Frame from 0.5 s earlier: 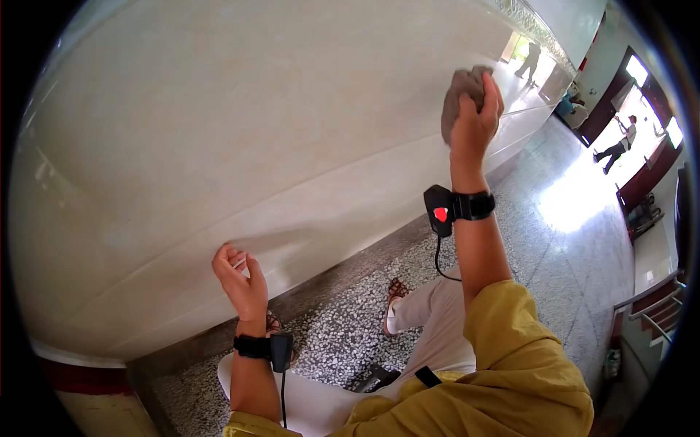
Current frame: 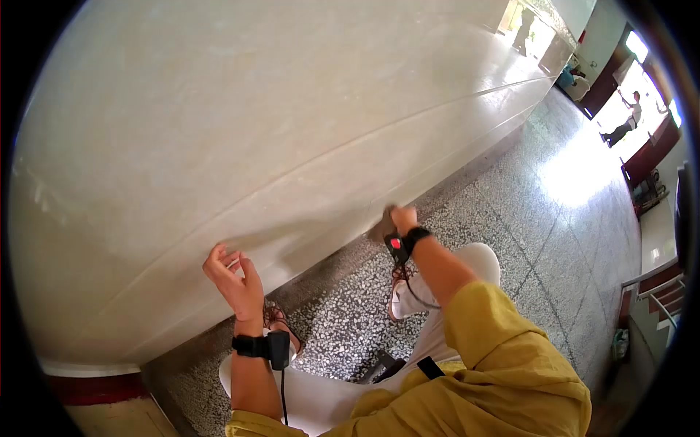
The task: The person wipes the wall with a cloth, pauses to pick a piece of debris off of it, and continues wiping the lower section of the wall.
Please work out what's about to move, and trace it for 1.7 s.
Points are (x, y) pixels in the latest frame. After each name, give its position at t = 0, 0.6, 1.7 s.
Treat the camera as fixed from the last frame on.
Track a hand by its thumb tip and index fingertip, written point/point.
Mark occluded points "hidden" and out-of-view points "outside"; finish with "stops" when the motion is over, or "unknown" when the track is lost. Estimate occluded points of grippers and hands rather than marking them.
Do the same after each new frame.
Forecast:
brown cleaning cloth: (385, 223) (365, 271) (488, 275)
left hand: (240, 255)/(222, 243) (257, 254)/(245, 241) (348, 340)/(343, 339)
right hand: (389, 215)/(390, 208) (370, 254)/(369, 255) (505, 263)/(493, 261)

